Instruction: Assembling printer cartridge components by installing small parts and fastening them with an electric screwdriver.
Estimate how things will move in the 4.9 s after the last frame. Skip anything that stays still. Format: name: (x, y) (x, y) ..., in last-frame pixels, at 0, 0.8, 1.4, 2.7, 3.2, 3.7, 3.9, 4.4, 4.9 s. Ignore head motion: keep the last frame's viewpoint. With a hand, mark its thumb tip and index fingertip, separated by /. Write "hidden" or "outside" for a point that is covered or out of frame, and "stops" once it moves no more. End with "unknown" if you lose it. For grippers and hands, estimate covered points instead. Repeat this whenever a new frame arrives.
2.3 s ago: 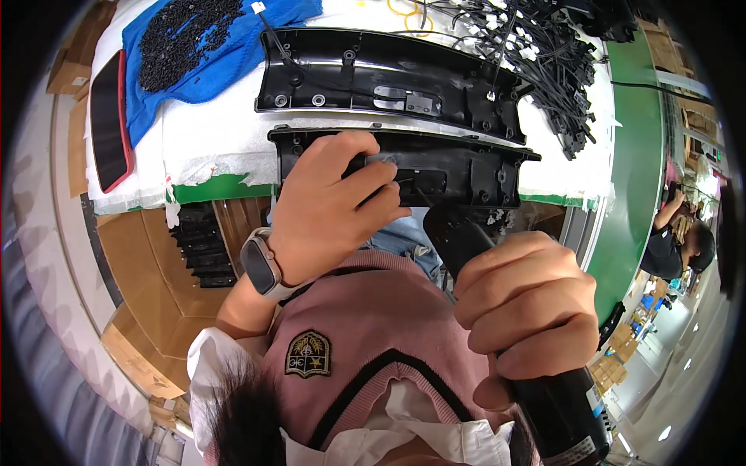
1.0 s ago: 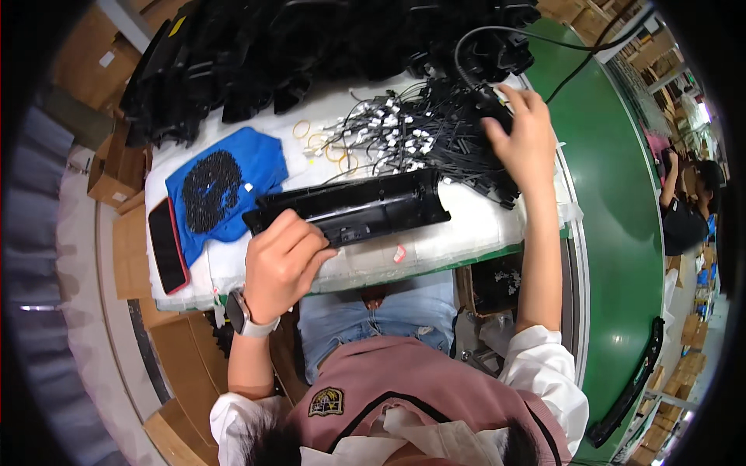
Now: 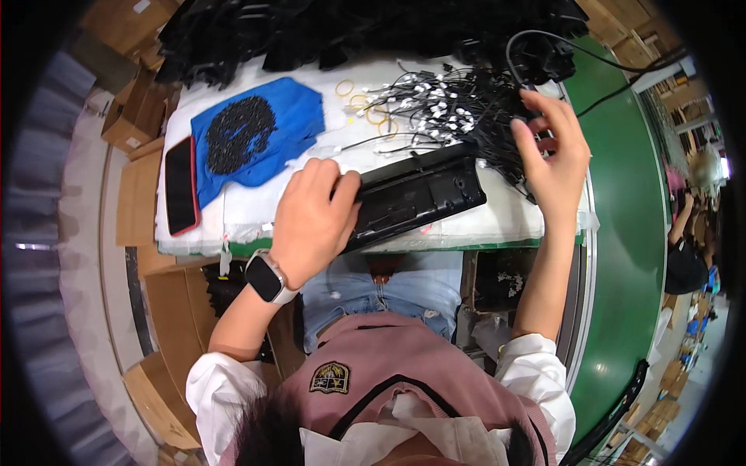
black plastic cartridge housing: (402, 206) (201, 273) (273, 317) hidden hidden hidden hidden hidden hidden
black plastic cartridge housing: (399, 171) (202, 264) (271, 323) hidden hidden hidden hidden hidden hidden
black plastic cartridge housing: hidden hidden hidden hidden hidden hidden outside (401, 74) (393, 154)
black plastic cartridge housing: hidden hidden hidden hidden hidden hidden outside (433, 183) (402, 214)
left hand: (352, 204)/(355, 181) (216, 300)/(212, 290) (280, 325)/(279, 331) outside outside outside unknown
right hand: (517, 124)/(523, 94) (445, 91)/(445, 81) (327, 190)/(327, 182) (323, 230)/(320, 225) (322, 237)/(322, 232) (323, 236)/(321, 230) (322, 236)/(322, 231) (458, 263)/(455, 261) (542, 133)/(551, 114)

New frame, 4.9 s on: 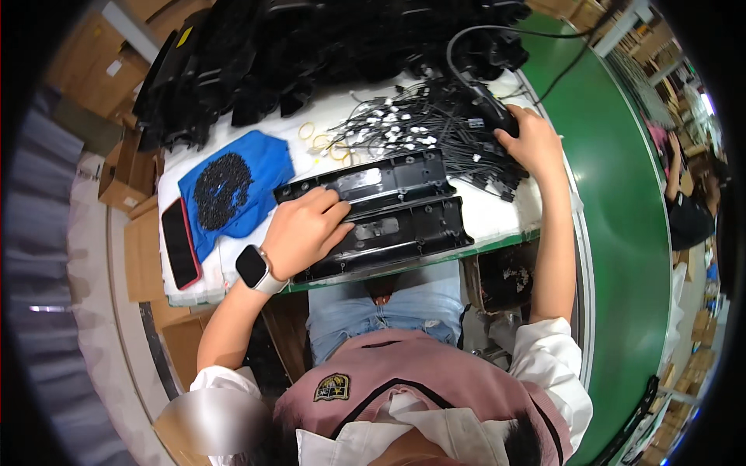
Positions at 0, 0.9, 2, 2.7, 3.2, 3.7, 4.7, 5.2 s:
black electric screwdriver: (501, 120) (603, 154) (541, 234) (578, 264) (572, 260) (559, 245) (345, 81) (354, 84)
black cable with white connector: hidden hidden hidden hidden (423, 123) (373, 170) hidden hidden
left hand: (346, 229)/(345, 212) (214, 180)/(213, 180) (400, 264)/(406, 254) (390, 89)/(395, 85) (373, 125)/(367, 112) (350, 187)/(350, 179) stops
right hand: (506, 129)/(512, 107) (614, 162)/(604, 89) (620, 274)/(598, 201) (635, 271)/(622, 238) (624, 264)/(611, 236) (618, 263)/(601, 220) (320, 83)/(349, 68) (312, 117)/(330, 96)

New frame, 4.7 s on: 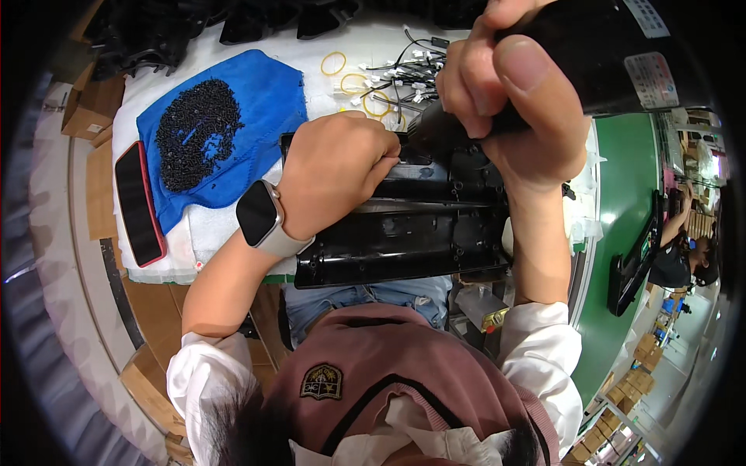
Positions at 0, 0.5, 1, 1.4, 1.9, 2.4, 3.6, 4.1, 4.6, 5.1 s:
black electric screwdriver: (565, 72) (544, 67) (599, 99) (628, 240) (634, 237) (603, 293) (574, 374) (569, 318) (581, 90) (545, 67)
left hand: (388, 160)/(385, 154) (391, 159)/(387, 155) (373, 146)/(368, 144) (198, 137)/(188, 136) (189, 129)/(185, 129) (333, 203)/(357, 194) (325, 206)/(353, 191) (370, 229)/(384, 211) (337, 172)/(330, 166) (357, 172)/(360, 160)
right hand: (488, 26)/(500, 15) (407, 71)/(440, 41) (555, 104)/(517, 36) (679, 281)/(684, 197) (680, 266)/(675, 171) unknown

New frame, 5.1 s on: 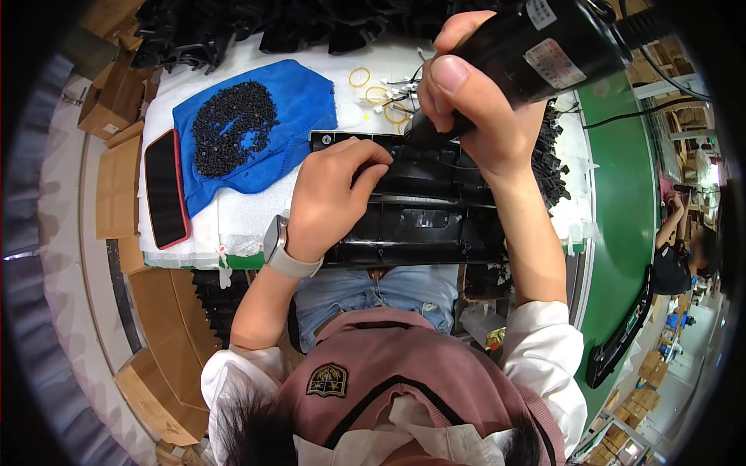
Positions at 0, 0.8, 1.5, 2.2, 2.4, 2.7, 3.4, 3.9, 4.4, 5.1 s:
black electric screwdriver: (519, 64) (545, 82) (601, 240) (603, 254) (606, 256) (601, 248) (606, 275) (604, 274) (607, 281) (603, 235)
black cable with white connector: hidden hidden hidden hidden hidden hidden hidden (378, 102) (334, 57) (461, 244)
left hand: (380, 166)/(382, 157) (382, 167)/(377, 165) (435, 243)/(433, 235) (442, 239)/(441, 229) (447, 242)/(446, 235) (493, 200)/(498, 158) (439, 57)/(431, 56) (322, 21)/(319, 3) (313, 116)/(325, 128) (406, 221)/(405, 214)
right hand: (444, 64)/(440, 39) (483, 88)/(474, 54) (662, 275)/(654, 218) (660, 285)/(657, 237) (660, 283)/(657, 236) (668, 264)/(668, 231) (655, 296)/(653, 267) (651, 291)/(648, 264) (654, 306)/(655, 273) (666, 257)/(661, 213)

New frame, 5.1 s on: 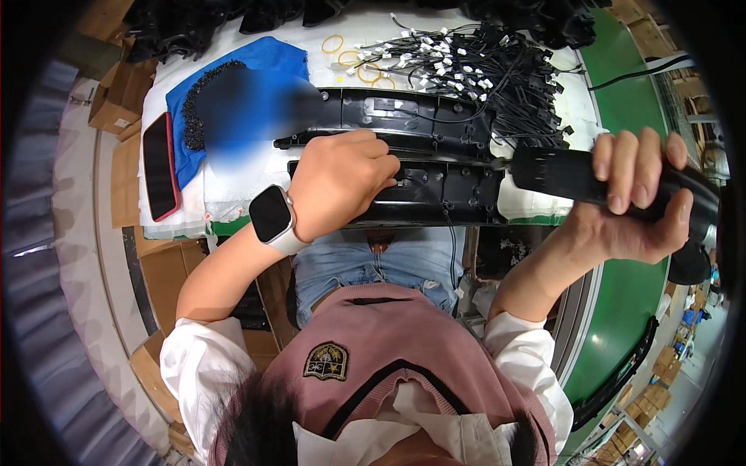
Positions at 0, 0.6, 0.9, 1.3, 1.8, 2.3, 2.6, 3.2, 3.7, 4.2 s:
black electric screwdriver: (606, 184) (527, 75) (521, 84) (505, 79) (576, 168) (563, 174) (567, 168) (548, 150) (537, 148) (523, 136)
black cable with white connector: (443, 204) (445, 233) (448, 234) (446, 238) (443, 210) stops
left hand: (385, 182)/(381, 173) (380, 187)/(385, 179) (379, 187)/(387, 179) (371, 191)/(379, 185) (250, 96)/(244, 94) (220, 90)/(219, 89) (215, 84)/(209, 86) (340, 163)/(341, 158) (355, 173)/(352, 165) (346, 160)/(348, 152)
right hand: (689, 214)/(676, 154) (497, 108)/(463, 47) (439, 115)/(440, 68) (403, 113)/(428, 83) (615, 195)/(580, 110) (601, 216)/(573, 120) (617, 210)/(582, 100) (680, 194)/(647, 105) (671, 190)/(633, 93) (657, 145)/(614, 75)

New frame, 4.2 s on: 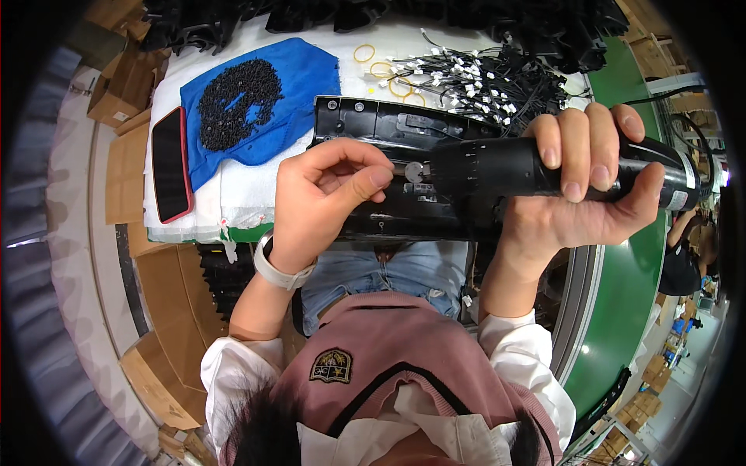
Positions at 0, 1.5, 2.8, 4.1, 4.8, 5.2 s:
black electric screwdriver: (559, 172) (545, 123) (598, 142) hidden hidden hidden
black plastic cartridge housing: (406, 127) (406, 127) (406, 127) (300, 131) (248, 302) hidden
black plastic cartridge housing: (399, 210) (405, 206) (428, 137) (281, 119) (248, 295) hidden
black cable with white connector: (467, 227) (467, 227) (463, 176) (354, 223) hidden hidden
left hand: (387, 176)/(386, 167) (393, 243)/(379, 221) (391, 142)/(388, 87) (252, 201)/(212, 168) (248, 302)/(253, 304) (293, 242)/(294, 243)
right hand: (662, 187)/(639, 133) (450, 134)/(464, 108) (584, 140)/(606, 131) (555, 84)/(559, 74) (264, 209)/(253, 209) (269, 207)/(261, 204)

